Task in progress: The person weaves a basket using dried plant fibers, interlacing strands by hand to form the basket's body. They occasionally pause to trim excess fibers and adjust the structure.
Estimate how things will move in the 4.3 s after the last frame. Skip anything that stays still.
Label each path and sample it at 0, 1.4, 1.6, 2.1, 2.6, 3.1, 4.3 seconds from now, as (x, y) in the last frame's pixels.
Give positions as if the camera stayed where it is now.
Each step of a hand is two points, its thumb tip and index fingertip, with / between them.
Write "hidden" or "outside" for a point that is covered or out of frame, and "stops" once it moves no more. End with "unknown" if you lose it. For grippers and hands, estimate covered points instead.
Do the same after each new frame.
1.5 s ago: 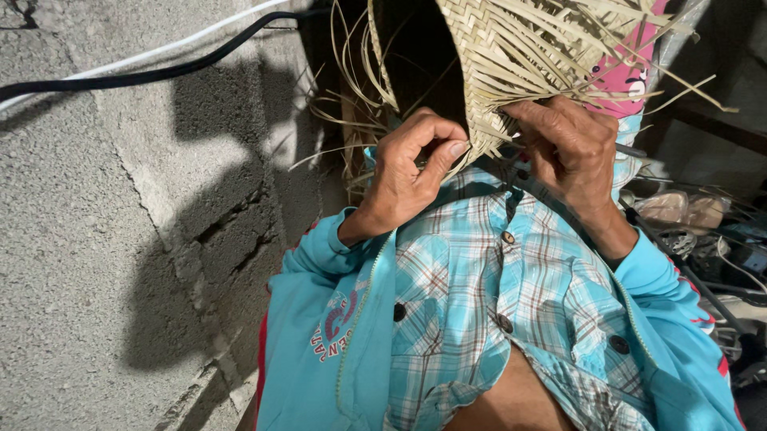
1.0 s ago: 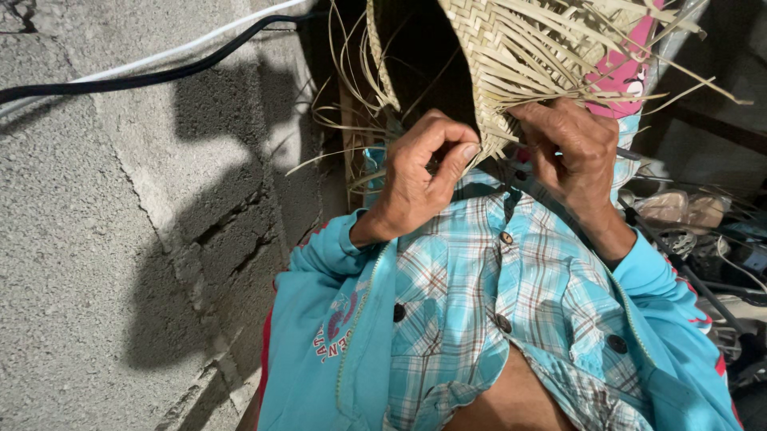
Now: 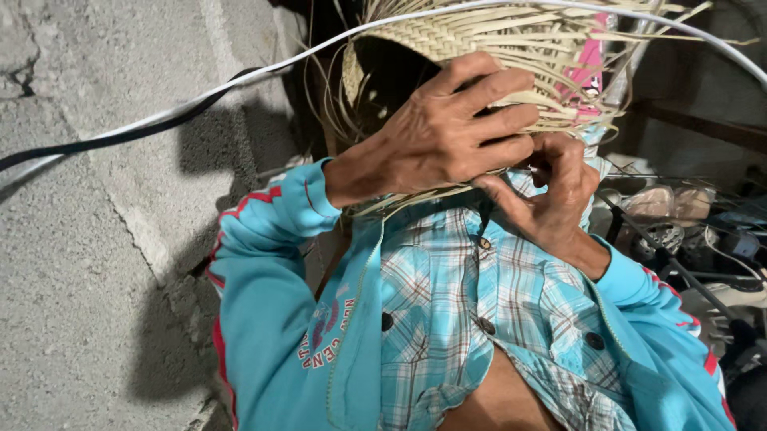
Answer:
woven straw basket: (449, 84) (441, 98) (440, 98) (442, 100) (443, 103) (446, 104) (446, 98)
thin metal weaving tool: (537, 170) (552, 157) (558, 162) (554, 182) (565, 158) (570, 164) hidden
left hand: (501, 143)/(519, 130) (519, 128)/(521, 128) (520, 131)/(519, 124) (522, 125)/(528, 121) (524, 129)/(532, 125) (526, 124)/(539, 122) (522, 155)/(530, 133)
right hand: (477, 180)/(533, 145) (531, 165)/(522, 149) (530, 151)/(528, 145) (528, 149)/(538, 152) (543, 149)/(538, 154) (545, 149)/(545, 154) (551, 136)/(543, 142)

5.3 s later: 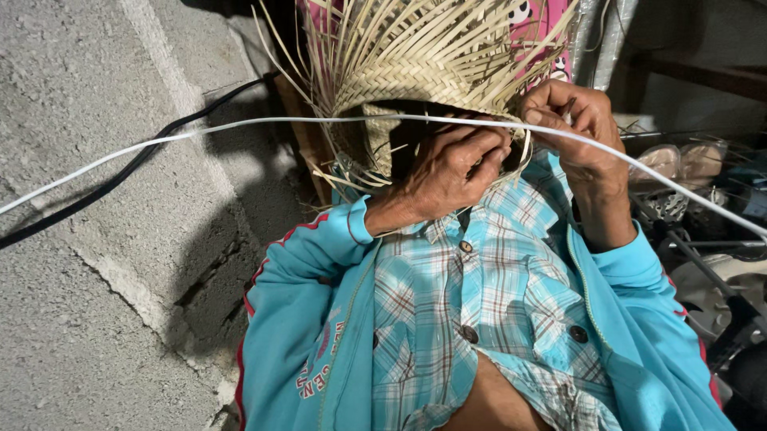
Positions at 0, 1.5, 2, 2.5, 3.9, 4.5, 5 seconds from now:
woven straw basket: (425, 93) (376, 83) (386, 98) (372, 90) (373, 97) stops
thin metal weaving tool: hidden (498, 184) (520, 74) (502, 157) (523, 176) (523, 182) (526, 182)
left hand: (502, 154)/(505, 149) (409, 172)/(417, 152) (420, 168)/(425, 152) (403, 158)/(405, 165) (405, 164)/(410, 157) (399, 166)/(409, 159) (406, 168)/(411, 170)
right hand: (529, 114)/(530, 122) (451, 199)/(472, 138) outside/(519, 13) (496, 152)/(491, 143) (473, 202)/(433, 168) (480, 195)/(433, 167) (487, 195)/(438, 166)

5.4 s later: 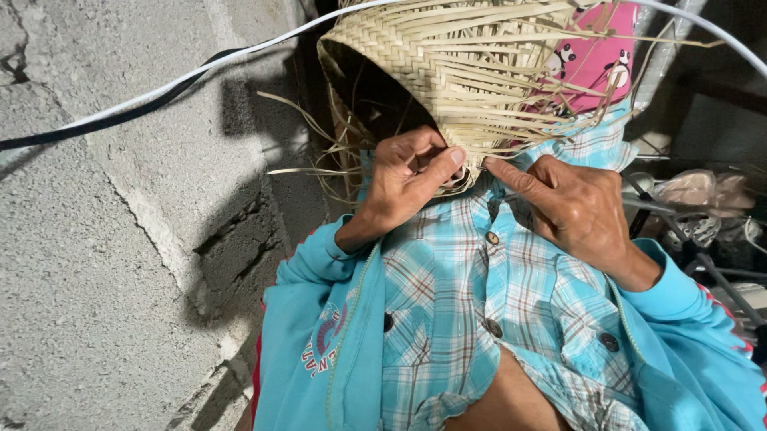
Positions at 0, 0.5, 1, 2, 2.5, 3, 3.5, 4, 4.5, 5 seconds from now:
thin metal weaving tool: (575, 189) (579, 196) (577, 197) (558, 174) (541, 166) (538, 161) (527, 159) (518, 162) stops
left hand: (457, 156)/(460, 157) (457, 156)/(462, 155) (470, 159)/(464, 158) (462, 160)/(467, 149) (432, 171)/(448, 163) (432, 245)/(441, 239) (438, 195)/(433, 193) (441, 173)/(438, 167) stops
right hand: (528, 197)/(493, 160) (527, 209)/(500, 165) (518, 213)/(494, 160) (521, 178)/(491, 159) (490, 165)/(489, 159) (485, 158)/(484, 152) stops

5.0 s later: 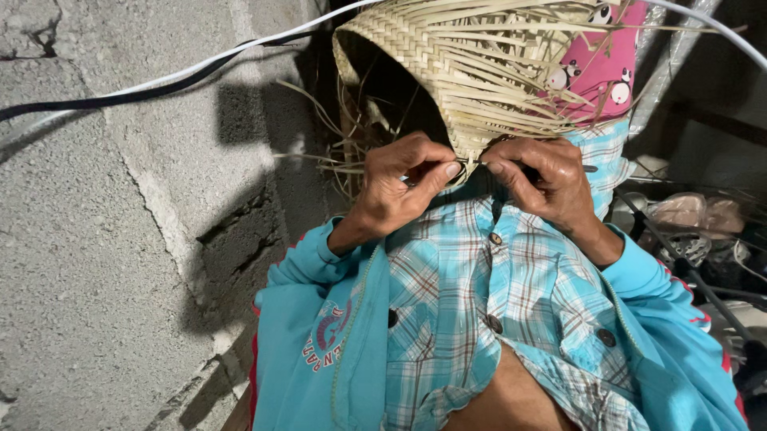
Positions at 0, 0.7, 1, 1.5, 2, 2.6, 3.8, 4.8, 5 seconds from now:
woven straw basket: (453, 74) (451, 78) (456, 79) (450, 80) (449, 81) (447, 76) (465, 73) stops
thin metal weaving tool: (527, 165) (556, 169) (539, 176) (551, 175) (550, 181) (553, 185) (576, 187) (586, 192) (582, 187)
left hand: (454, 169)/(452, 165) (458, 162)/(442, 166) (460, 172)/(450, 166) (474, 164)/(471, 148) (462, 164)/(468, 151) (455, 149)/(442, 158) (460, 146)/(466, 128) (458, 153)/(455, 150) (458, 151)/(455, 149)
right hand: (491, 162)/(492, 159) (497, 180)/(485, 159) (491, 172)/(494, 163) (497, 183)/(487, 161) (505, 188)/(471, 160) (546, 193)/(513, 167) (523, 200)/(500, 155) (521, 201)/(508, 156) (522, 183)/(508, 156)

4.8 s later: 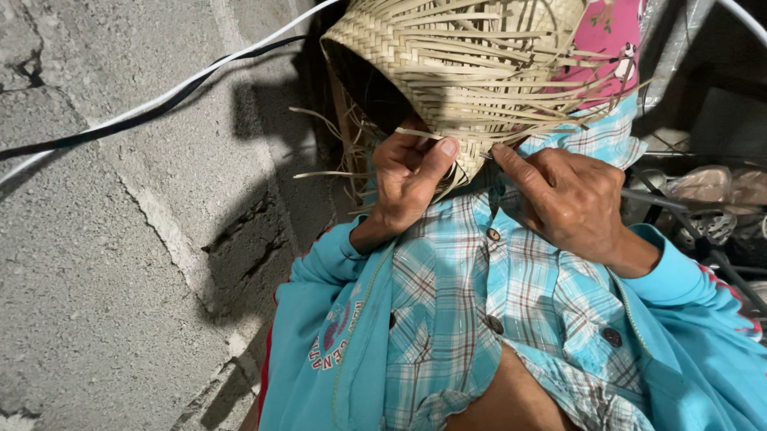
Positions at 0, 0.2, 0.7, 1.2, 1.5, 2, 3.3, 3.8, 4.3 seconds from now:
woven straw basket: (453, 66) (452, 68) (450, 66) (452, 63) (446, 63) (443, 64) (461, 67) (492, 77) (502, 76)
thin metal weaving tool: (587, 181) (582, 176) (579, 170) (529, 157) (540, 139) (544, 146) (538, 161) (627, 150) (643, 104)
left hand: (449, 147)/(446, 144) (449, 146)/(446, 143) (442, 145)/(442, 139) (454, 154)/(450, 135) (453, 151)/(448, 139) (449, 152)/(455, 134) (480, 113)/(493, 104) (595, 100)/(603, 83) (599, 80)/(601, 73)
right hand: (519, 193)/(500, 148) (519, 174)/(500, 149) (558, 179)/(532, 152) (504, 167)/(511, 158) (513, 145)/(523, 137) (514, 152)/(522, 143) (482, 176)/(526, 131) (585, 145)/(618, 110) (609, 134)/(601, 110)

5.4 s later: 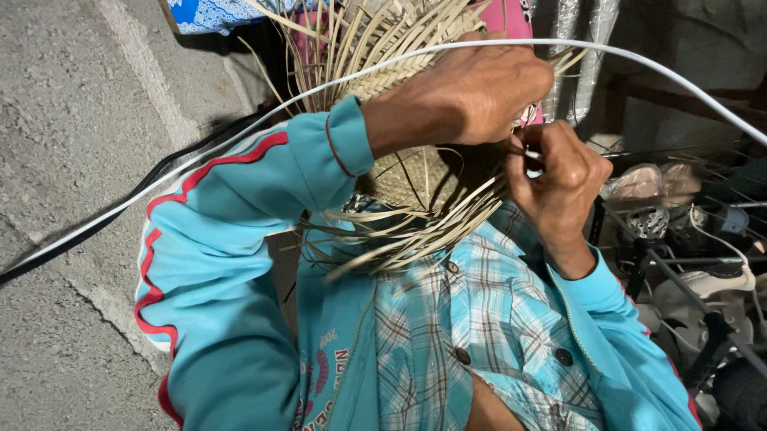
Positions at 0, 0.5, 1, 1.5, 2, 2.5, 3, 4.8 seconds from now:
thin metal weaving tool: (533, 156) (535, 180) (541, 183) (540, 189) (542, 189) (587, 147) (637, 100) hidden
left hand: (512, 127)/(516, 97) (514, 112)/(529, 91) (508, 102)/(518, 95) (505, 117)/(518, 98) (517, 101)/(536, 88) (510, 162)/(492, 163) (493, 146)/(493, 144) (496, 154)/(500, 147)
right hand: (512, 142)/(527, 147) (506, 155)/(511, 157) (509, 154)/(510, 160) (508, 164)/(515, 171) (510, 165)/(516, 174) (506, 177)/(501, 168) (613, 97)/(610, 87) unknown

